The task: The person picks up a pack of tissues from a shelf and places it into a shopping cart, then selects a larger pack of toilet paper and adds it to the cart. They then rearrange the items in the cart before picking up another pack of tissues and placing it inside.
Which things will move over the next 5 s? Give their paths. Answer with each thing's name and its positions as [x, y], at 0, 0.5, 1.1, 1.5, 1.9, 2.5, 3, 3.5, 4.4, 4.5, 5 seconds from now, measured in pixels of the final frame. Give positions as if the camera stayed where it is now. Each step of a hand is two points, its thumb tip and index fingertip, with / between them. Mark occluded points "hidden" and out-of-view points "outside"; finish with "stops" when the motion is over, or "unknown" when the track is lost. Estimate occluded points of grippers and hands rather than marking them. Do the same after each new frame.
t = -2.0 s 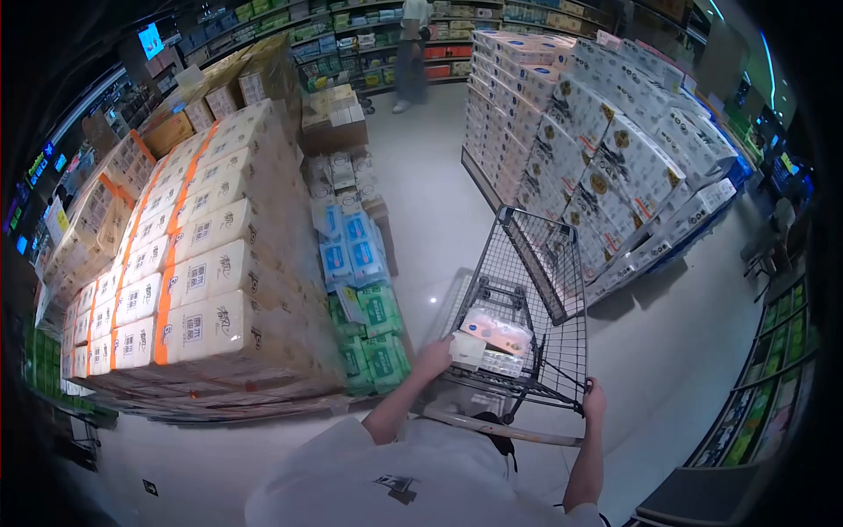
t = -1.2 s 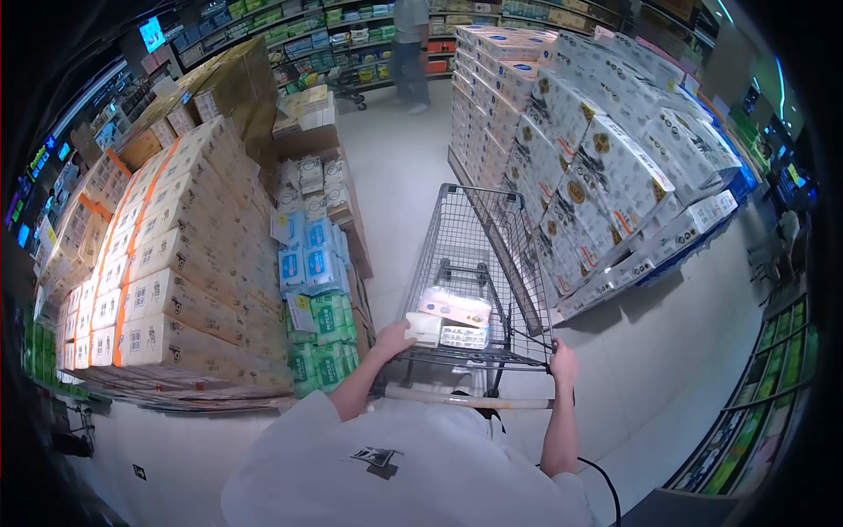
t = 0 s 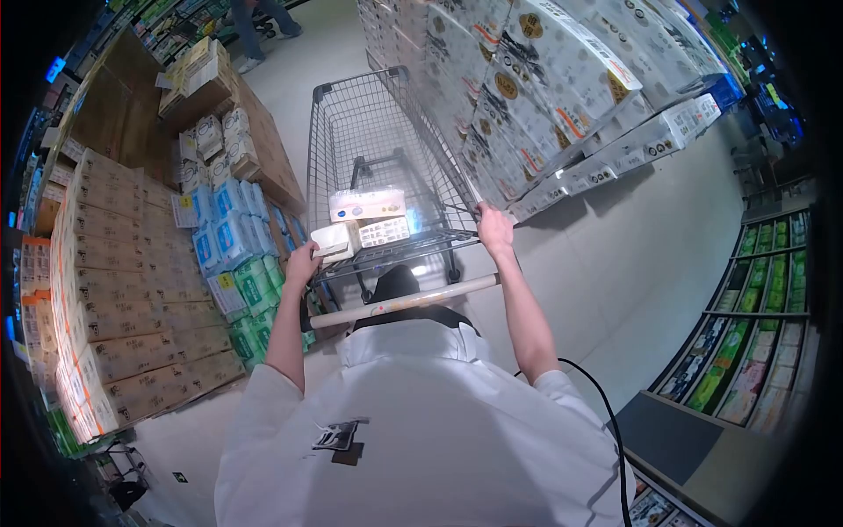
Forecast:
wire shopping cart: [381, 178] [365, 151] [346, 122] [336, 111] [333, 99] [327, 76] [321, 62] [325, 71] stops
pink tissue pack with blue logo: [367, 204] [349, 171] [326, 138] [315, 124] [310, 110] [310, 82] [309, 62] [316, 73] [315, 76] [318, 78] [310, 28]
yellow tissue pack: [385, 232] [368, 196] [344, 161] [331, 145] [327, 130] [326, 99] [324, 79] [326, 89] stops
left hand: [320, 259]/[315, 249] [307, 225]/[301, 216] [289, 184]/[285, 180] [279, 168]/[275, 163] [277, 154]/[272, 148] [276, 126]/[274, 119] [275, 99]/[275, 94] [293, 83]/[291, 83] [301, 90]/[284, 88] [300, 92]/[286, 93] [277, 35]/[267, 36]
right hand: [485, 222]/[481, 207] [467, 178]/[460, 167] [437, 139]/[430, 130] [418, 121]/[415, 114] [408, 105]/[407, 99] [399, 68]/[398, 64] [365, 51]/[373, 47] [335, 77]/[338, 82] [331, 76]/[333, 78] [334, 76]/[336, 79] [342, 13]/[341, 14]

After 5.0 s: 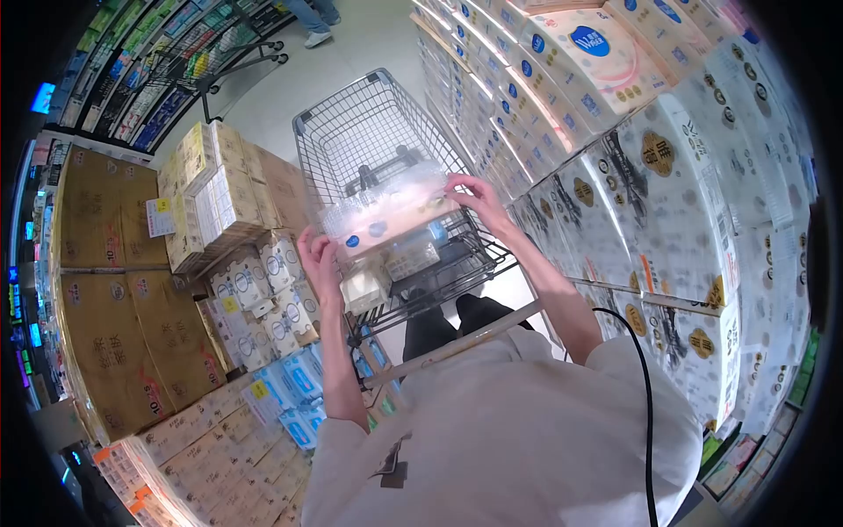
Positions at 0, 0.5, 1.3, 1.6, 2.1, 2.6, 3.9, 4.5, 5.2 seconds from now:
wire shopping cart: [391, 195] [391, 195] [391, 195] [391, 195] [391, 195] [391, 195] [368, 210] [372, 215] [351, 196]
pink tissue pack with blue logo: [390, 215] [385, 217] [474, 295] [503, 180] [556, 49] [605, 34] [605, 24] stops
yellow tissue pack: [410, 257] hidden hidden hidden hidden hidden [394, 258] [393, 255] [376, 236]
left hand: [334, 243]/[312, 228] [272, 406]/[107, 343] [417, 331]/[421, 305] [435, 221]/[450, 193] [525, 43]/[512, 45] [624, 75]/[591, 38] [336, 319]/[329, 315] [335, 306]/[337, 310] [303, 280]/[318, 287]
right hand: [452, 197]/[447, 191] [672, 253]/[619, 63] [557, 265]/[536, 246] [654, 232]/[611, 193] [606, 164]/[612, 124] [607, 127]/[617, 103] [478, 230]/[482, 211] [476, 228]/[480, 206] [465, 205]/[463, 182]

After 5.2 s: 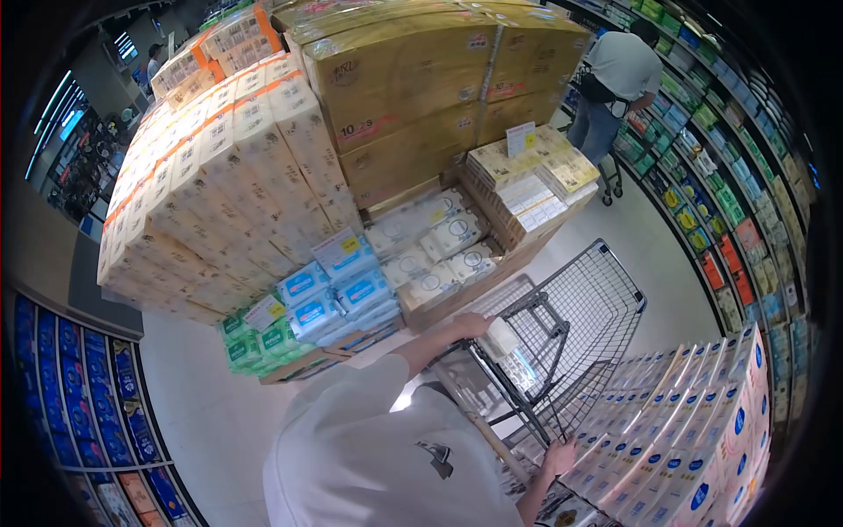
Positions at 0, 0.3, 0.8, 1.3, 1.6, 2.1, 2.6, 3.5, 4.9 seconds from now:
wire shopping cart: [548, 340] [554, 327] [582, 305] [602, 286] [617, 277] [628, 267] [633, 255] [620, 275] [620, 275]
yellow tissue pack: [518, 368] [527, 361] [545, 345] [564, 328] [578, 318] [592, 306] [601, 295] [594, 301] [600, 306]
left hand: [495, 320]/[481, 329] [500, 327]/[493, 317] [518, 303]/[511, 301] [544, 293]/[532, 291] [563, 282]/[551, 279] [572, 274]/[560, 273] [580, 262]/[569, 262] [610, 291]/[592, 282] [624, 285]/[607, 277]
right hand: [557, 442]/[573, 437] [571, 432]/[584, 426] [592, 412]/[599, 407] [614, 391]/[621, 383] [629, 377]/[635, 370] [648, 351]/[655, 345] [659, 331]/[661, 329] [609, 296]/[616, 306] [624, 303]/[623, 311]

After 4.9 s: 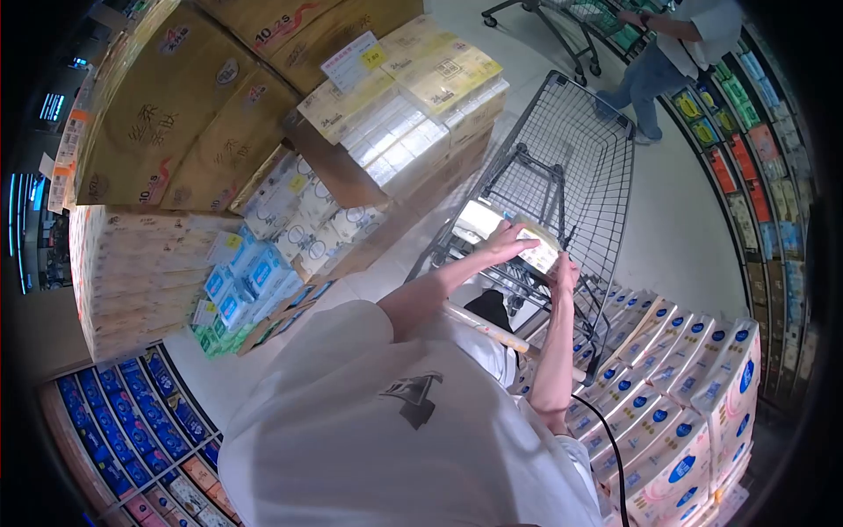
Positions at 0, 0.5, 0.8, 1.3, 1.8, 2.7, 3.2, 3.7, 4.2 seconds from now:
yellow tissue pack: [532, 246] [517, 193] [441, 186] [407, 228] [387, 160] [380, 131] stops
left hand: [539, 245]/[523, 224] [454, 236]/[444, 202] [388, 246]/[378, 209] [322, 242]/[332, 215] [341, 201]/[330, 196] [379, 175]/[334, 157] [473, 268]/[476, 245] [471, 271]/[471, 249] [472, 246]/[475, 233]
right hand: [561, 250]/[563, 258] [506, 264]/[534, 231] [421, 270]/[465, 213] [436, 214]/[441, 193] [412, 178]/[413, 176] [544, 269]/[549, 266] [553, 288]/[560, 289] [556, 282]/[552, 281] [564, 259]/[559, 260]

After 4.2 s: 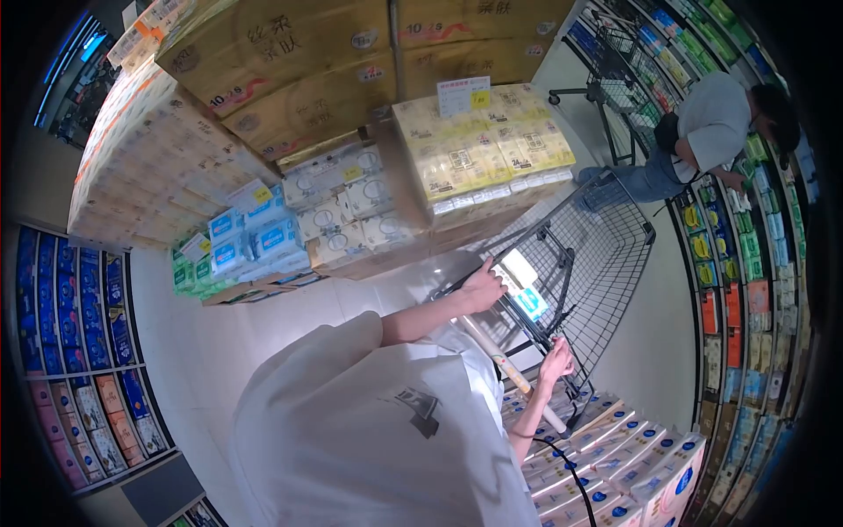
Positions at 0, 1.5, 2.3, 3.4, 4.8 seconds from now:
wire shopping cart: [556, 266] [604, 239] [629, 199] [627, 159] [595, 93]
left hand: [491, 300]/[497, 290] [557, 281]/[558, 274] [600, 267]/[597, 259] [619, 216]/[611, 206] [604, 140]/[599, 140]
right hand: [562, 339]/[555, 339] [623, 293]/[618, 296] [654, 258]/[648, 260] [656, 202]/[654, 206] [635, 121]/[634, 131]

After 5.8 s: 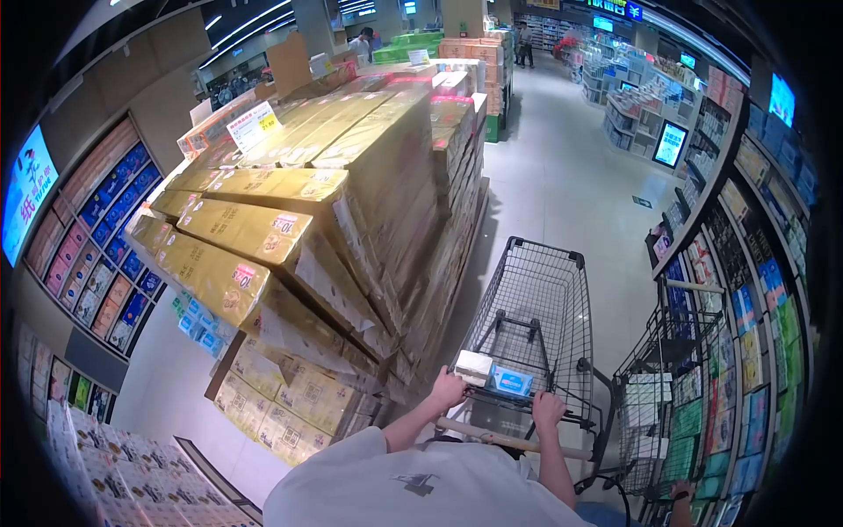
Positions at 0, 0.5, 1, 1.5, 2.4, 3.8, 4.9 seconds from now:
wire shopping cart: [528, 337] [534, 294] [535, 254] [532, 226] [542, 187] [540, 150] [536, 135]
left hand: [464, 395]/[460, 390] [474, 352]/[470, 347] [487, 305]/[479, 301] [494, 269]/[489, 265] [512, 218]/[504, 218] [519, 174]/[517, 173] [520, 152]/[516, 150]
right hand: [543, 389]/[544, 401] [551, 339]/[553, 346] [551, 298]/[552, 308] [553, 265]/[553, 272] [557, 214]/[558, 224] [554, 169]/[556, 177] [562, 160]/[570, 156]

